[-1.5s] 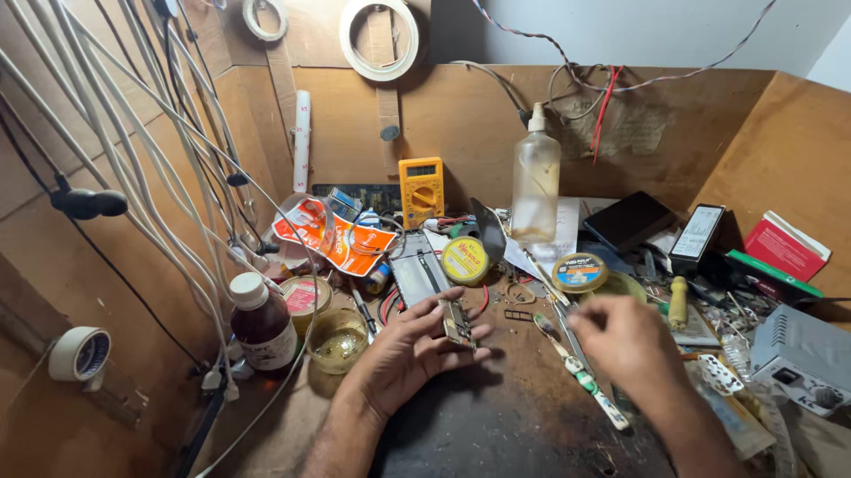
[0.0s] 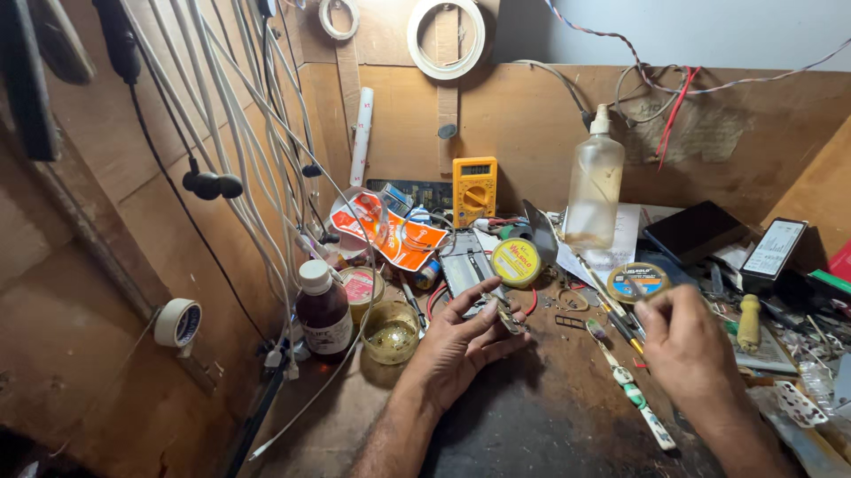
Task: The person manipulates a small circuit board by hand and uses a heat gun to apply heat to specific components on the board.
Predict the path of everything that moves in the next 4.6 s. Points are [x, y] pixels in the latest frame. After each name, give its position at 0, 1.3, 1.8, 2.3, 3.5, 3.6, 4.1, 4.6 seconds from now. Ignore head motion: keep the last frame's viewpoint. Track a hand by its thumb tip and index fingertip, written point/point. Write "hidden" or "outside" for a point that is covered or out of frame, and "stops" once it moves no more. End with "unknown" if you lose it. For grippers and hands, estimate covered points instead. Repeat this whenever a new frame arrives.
metal tweezers: [640, 295] [525, 333] [523, 330] [527, 332] [523, 334] [524, 332] [534, 321] [525, 329]
right hand: [639, 304]/[651, 308] [529, 337]/[532, 345] [525, 337]/[529, 340] [528, 340]/[533, 344] [531, 342]/[537, 346] [530, 341]/[537, 343] [540, 328]/[548, 331] [533, 340]/[537, 343]

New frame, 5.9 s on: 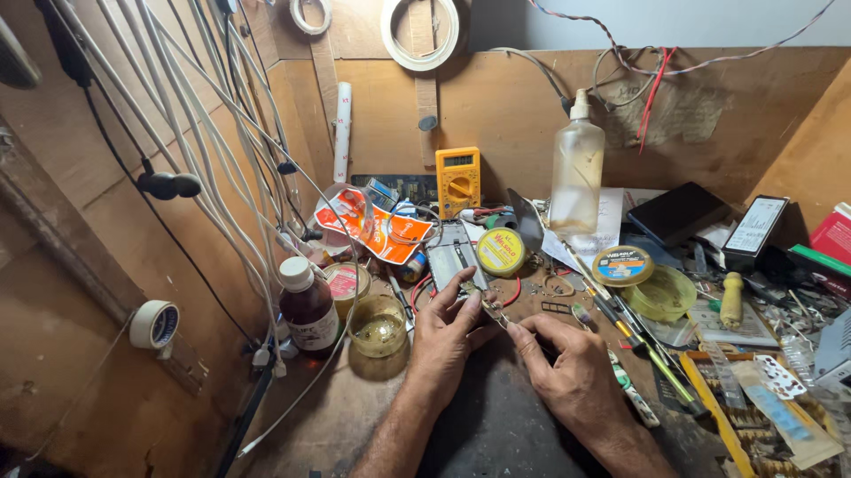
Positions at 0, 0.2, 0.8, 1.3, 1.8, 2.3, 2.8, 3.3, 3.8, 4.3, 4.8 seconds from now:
right hand: [514, 331]/[519, 337] [512, 331]/[517, 336] [514, 322]/[521, 324] [514, 328]/[519, 330] [511, 330]/[515, 334] [510, 331]/[513, 334] [511, 331]/[514, 333] [506, 326]/[515, 326] stops

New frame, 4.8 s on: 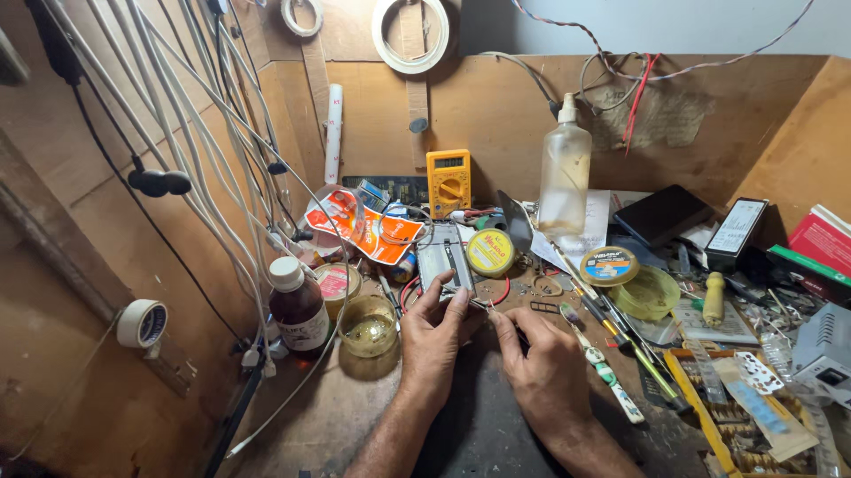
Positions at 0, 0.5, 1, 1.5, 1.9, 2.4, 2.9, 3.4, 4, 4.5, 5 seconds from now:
small circuit board: [468, 299] [470, 299] [470, 303] [452, 304] [457, 304] [464, 309] [494, 337] [487, 338] [484, 336] [485, 335] [485, 329]
metal tweezers: [491, 309] [492, 310] [519, 302] [524, 307] [525, 312] [521, 330] [538, 306] hidden hidden hidden hidden
small yellow and blue strip: hidden hidden hidden hidden hidden [505, 329] [530, 314] hidden hidden hidden [523, 310]
left hand: [463, 292]/[459, 271] [464, 294]/[459, 272] [466, 296]/[464, 272] [412, 286]/[435, 275] [445, 296]/[447, 280] [451, 305]/[442, 282] [482, 344]/[466, 309] [480, 351]/[469, 300] [477, 350]/[464, 299] [477, 345]/[465, 295] [481, 338]/[463, 291]
right hand: [495, 317]/[505, 321] [497, 315]/[507, 319] [518, 308]/[525, 318] [522, 314]/[534, 322] [518, 319]/[533, 322] [514, 334]/[530, 317] [543, 318]/[555, 296] [525, 325]/[517, 309] [522, 324]/[512, 313] [529, 321]/[521, 308] [534, 315]/[531, 293]

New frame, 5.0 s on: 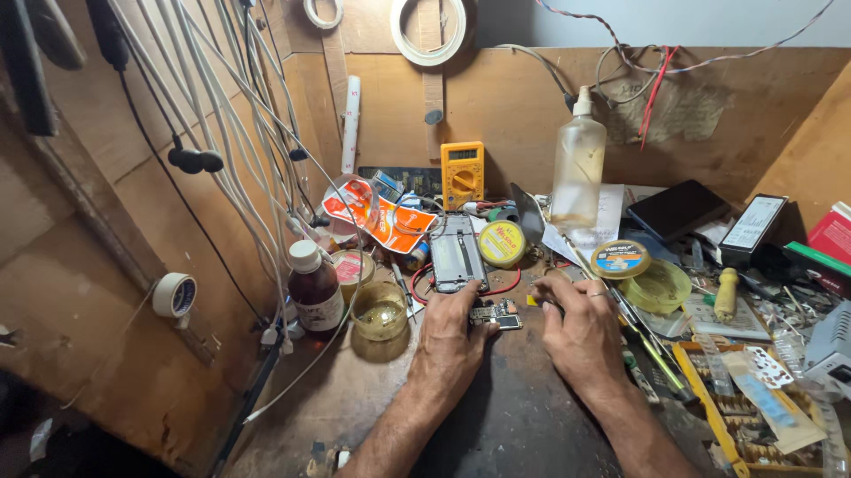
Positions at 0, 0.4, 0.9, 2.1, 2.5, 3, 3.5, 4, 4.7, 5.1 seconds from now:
small yellow and blue strip: [533, 300] hidden hidden [566, 302] stops
left hand: [491, 325]/[475, 280] [484, 322]/[471, 280] [498, 323]/[495, 284] [505, 328]/[497, 288] [509, 333]/[495, 283] [501, 335]/[479, 278] [400, 450]/[398, 401] outside outside outside
right hand: [544, 305]/[542, 284] [539, 306]/[544, 288] [544, 292]/[545, 283] [561, 297]/[568, 294] [546, 297]/[553, 295] [519, 313]/[524, 288] [386, 369]/[373, 332] outside outside outside

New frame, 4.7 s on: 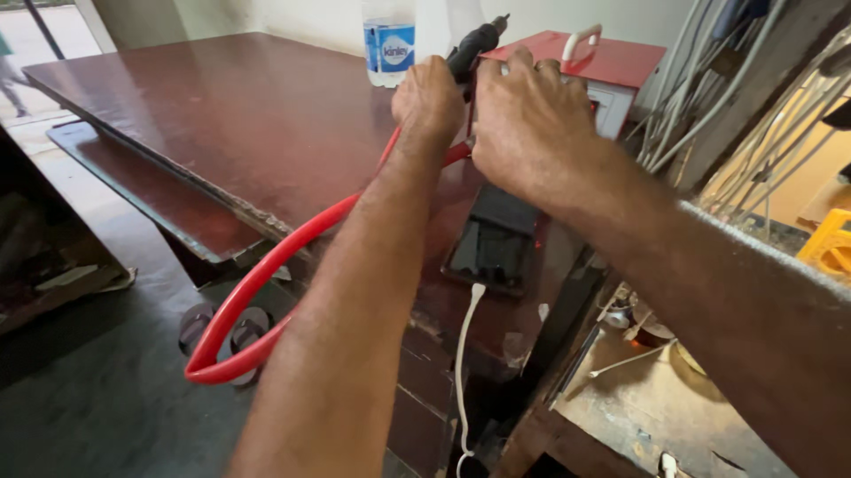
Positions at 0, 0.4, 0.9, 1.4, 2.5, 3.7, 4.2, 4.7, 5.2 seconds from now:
black heat gun with red hose: [468, 52] outside outside outside outside outside outside outside outside
left hand: [455, 82]/[445, 78] [415, 2]/outside [690, 461]/[694, 382] outside outside outside outside outside outside
right hand: [498, 133]/[505, 77] [510, 108]/[509, 31] outside outside outside outside outside outside outside

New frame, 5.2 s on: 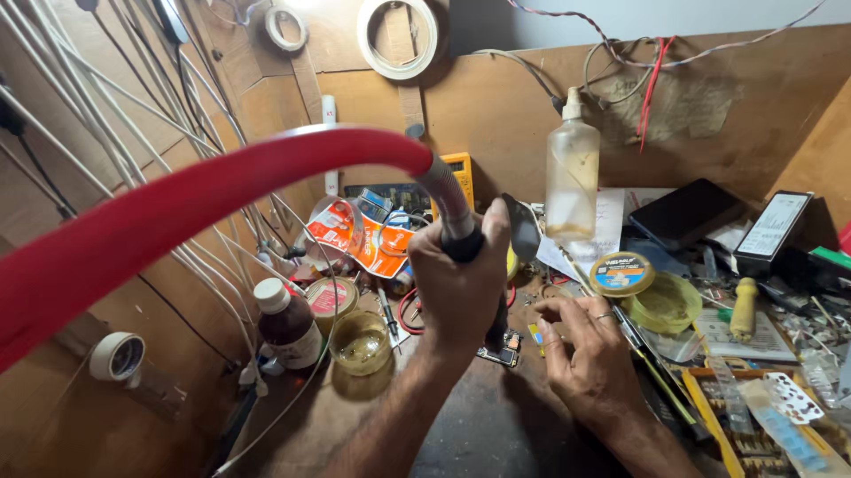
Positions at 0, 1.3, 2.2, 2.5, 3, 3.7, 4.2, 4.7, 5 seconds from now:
black heat gun with red hose: [472, 266] [479, 252] [462, 233] [480, 238] [441, 250] [452, 242] [449, 251] [450, 251] [442, 249]
left hand: [495, 207]/[489, 253] [499, 200]/[497, 244] [484, 176]/[488, 223] [496, 182]/[496, 224] [463, 196]/[466, 228] [472, 188]/[479, 224] [470, 197]/[481, 227] [474, 194]/[484, 230] [472, 190]/[481, 227]
right hand: [538, 332]/[540, 308] [531, 314]/[540, 293] [539, 310]/[546, 291] [541, 309]/[548, 292] [582, 308]/[583, 302] [588, 312]/[580, 319] [575, 318]/[564, 326] stops

